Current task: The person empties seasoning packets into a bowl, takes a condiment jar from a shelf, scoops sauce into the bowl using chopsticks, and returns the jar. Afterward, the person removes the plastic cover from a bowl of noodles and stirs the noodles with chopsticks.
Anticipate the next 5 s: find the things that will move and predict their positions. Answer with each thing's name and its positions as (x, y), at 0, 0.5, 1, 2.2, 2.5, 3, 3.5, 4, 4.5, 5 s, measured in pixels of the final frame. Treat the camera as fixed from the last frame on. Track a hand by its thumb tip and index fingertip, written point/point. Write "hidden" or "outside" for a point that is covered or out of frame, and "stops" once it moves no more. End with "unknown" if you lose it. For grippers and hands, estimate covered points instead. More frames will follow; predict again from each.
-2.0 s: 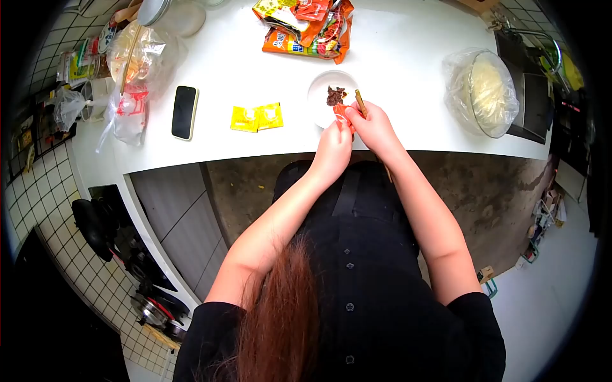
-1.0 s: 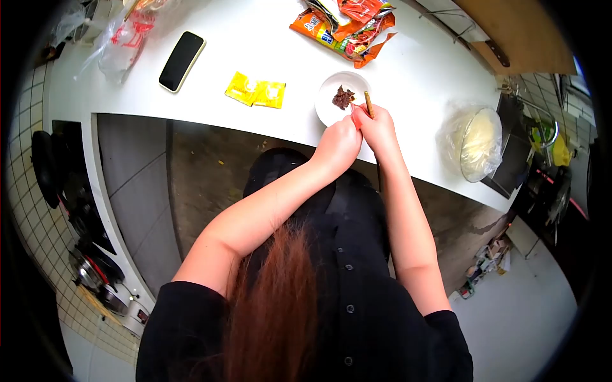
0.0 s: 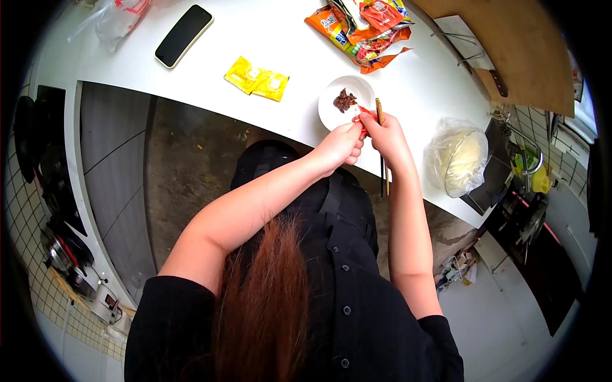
red seasoning packet: (362, 122) (359, 115) (359, 113) (353, 111) (351, 111) (353, 115) (351, 113) hidden hidden hidden
pair of wooden chopsticks: (382, 146) (377, 136) (375, 129) (364, 120) (368, 123) (380, 133) (375, 129) (376, 143) stops
left hand: (362, 124)/(361, 137) (362, 125)/(361, 141) (361, 120)/(363, 136) (353, 119)/(350, 135) (354, 111)/(350, 135) (354, 115)/(353, 138) (357, 132)/(351, 141) (358, 136)/(352, 143) (357, 134)/(354, 136) (354, 131)/(350, 134)
right hand: (360, 114)/(358, 124) (352, 114)/(355, 124) (353, 109)/(355, 120) (353, 115)/(353, 123) (352, 109)/(352, 119) (358, 109)/(355, 125) (346, 116)/(360, 133) (350, 116)/(350, 128) (351, 111)/(348, 122) (349, 109)/(348, 122)

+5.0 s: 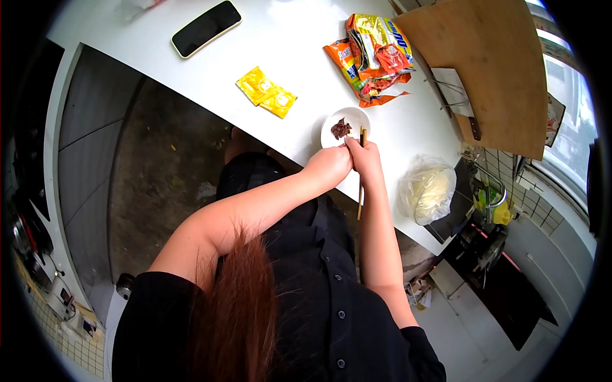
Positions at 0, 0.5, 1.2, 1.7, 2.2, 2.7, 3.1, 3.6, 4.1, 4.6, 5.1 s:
red seasoning packet: hidden (353, 155) (350, 154) (316, 142) (265, 110) stops
pair of wooden chopsticks: (361, 171) (370, 162) (370, 158) (343, 155) (295, 114) (358, 165) (365, 194) (160, 23) hidden hidden (96, 1)
left hand: (350, 158)/(344, 160) (352, 146)/(347, 170) (267, 120)/(268, 141) (251, 112)/(251, 127) (215, 105)/(214, 121) (224, 99)/(222, 114) (196, 123)/(196, 125) unknown
right hand: (347, 138)/(343, 149) (354, 144)/(353, 156) (355, 143)/(355, 156) (325, 136)/(329, 145) (278, 95)/(288, 115) (343, 135)/(329, 135) (358, 157)/(337, 153) (127, 6)/(123, 14) unknown

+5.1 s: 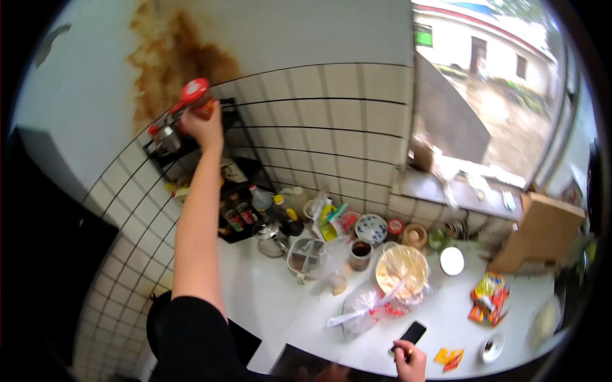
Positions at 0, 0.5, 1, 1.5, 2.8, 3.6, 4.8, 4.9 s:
pair of wooden chopsticks: (408, 357) outside hidden hidden hidden hidden hidden hidden
glass sauce jar with red label: (201, 103) (465, 354) hidden hidden hidden hidden hidden hidden
red jar lid: (195, 90) (491, 334) hidden hidden hidden hidden hidden hidden
left hand: (215, 105)/(195, 102) (463, 369)/(474, 322) unknown
right hand: (396, 350)/(395, 343) outside unknown

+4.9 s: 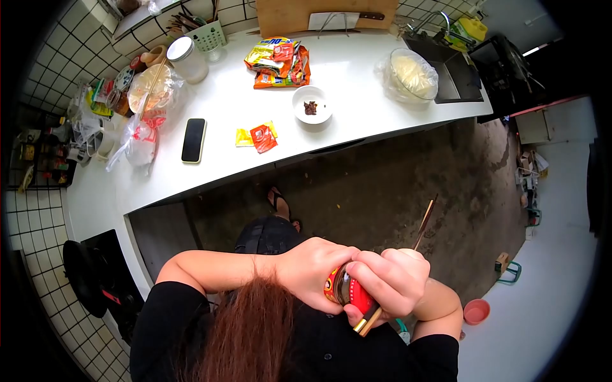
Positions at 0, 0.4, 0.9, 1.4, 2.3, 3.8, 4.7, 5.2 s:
pair of wooden chopsticks: (400, 264) (393, 260) (395, 158) (368, 102) (377, 123) (447, 99) (383, 82) (385, 77)
glass sauce jar with red label: (338, 285) (339, 287) (329, 165) (308, 130) (288, 116) (289, 102) (310, 101) (316, 102)
red jar lid: (361, 294) (365, 295) (344, 148) (311, 99) (349, 107) (354, 95) stops
left hand: (343, 316)/(364, 265) (342, 306)/(363, 278) (340, 191)/(345, 149) (322, 150)/(315, 117) (300, 125)/(288, 98) (302, 106)/(282, 86) (321, 106)/(300, 80) (328, 107)/(307, 81)
right hand: (348, 299)/(357, 264) (353, 311)/(347, 282) (348, 180)/(340, 121) (321, 128)/(321, 86) (347, 118)/(356, 106) (451, 40)/(453, 59) (381, 73)/(377, 83) (376, 72)/(374, 74)

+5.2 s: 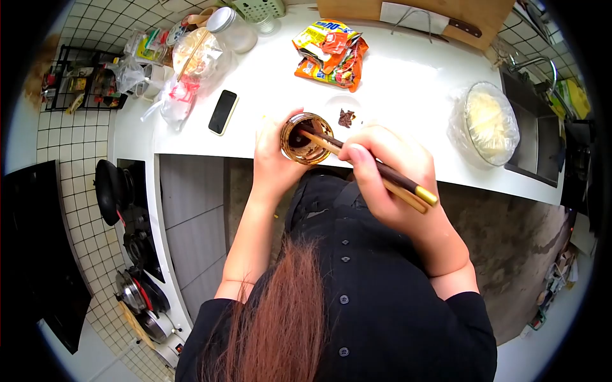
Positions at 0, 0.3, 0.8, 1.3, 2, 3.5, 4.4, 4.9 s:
pair of wooden chopsticks: (368, 164) (355, 152) (357, 138) (366, 133) (387, 120) (359, 135) stops
glass sauce jar with red label: (306, 139) (311, 140) (310, 138) (306, 134) (313, 127) (300, 142) stops
left hand: (323, 147)/(301, 110) (323, 146)/(305, 112) (318, 145)/(302, 112) (316, 145)/(301, 119) (321, 137)/(307, 116) (311, 150)/(292, 130) stops
right hand: (354, 151)/(349, 155) (342, 142)/(338, 141) (354, 122)/(344, 133) (385, 114)/(368, 128) (419, 110)/(403, 116) (359, 131)/(358, 130) (356, 127)/(356, 126) (352, 133)/(355, 133)

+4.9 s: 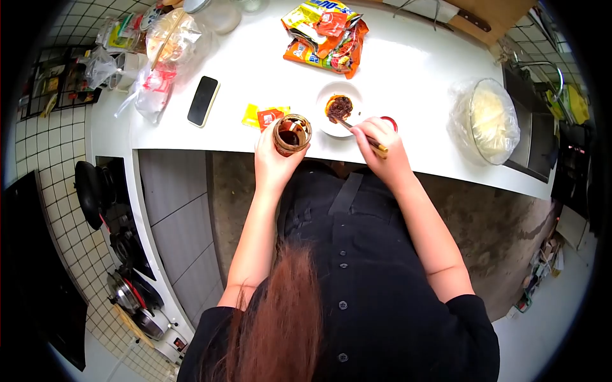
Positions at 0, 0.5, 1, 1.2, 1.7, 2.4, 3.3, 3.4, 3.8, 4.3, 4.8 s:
pair of wooden chopsticks: (362, 137) (361, 132) (371, 128) (373, 120) (371, 127) (381, 120) (367, 127) (378, 122) (373, 128) (369, 129) (372, 125)
right hand: (356, 132)/(358, 132) (357, 127)/(356, 125) (364, 120)/(361, 121) (371, 117)/(368, 117) (367, 123)/(365, 122) (376, 114)/(375, 115) (366, 120)/(363, 120) (374, 116)/(371, 116) (366, 119)/(364, 123) (363, 124)/(362, 124) (369, 119)/(367, 120)

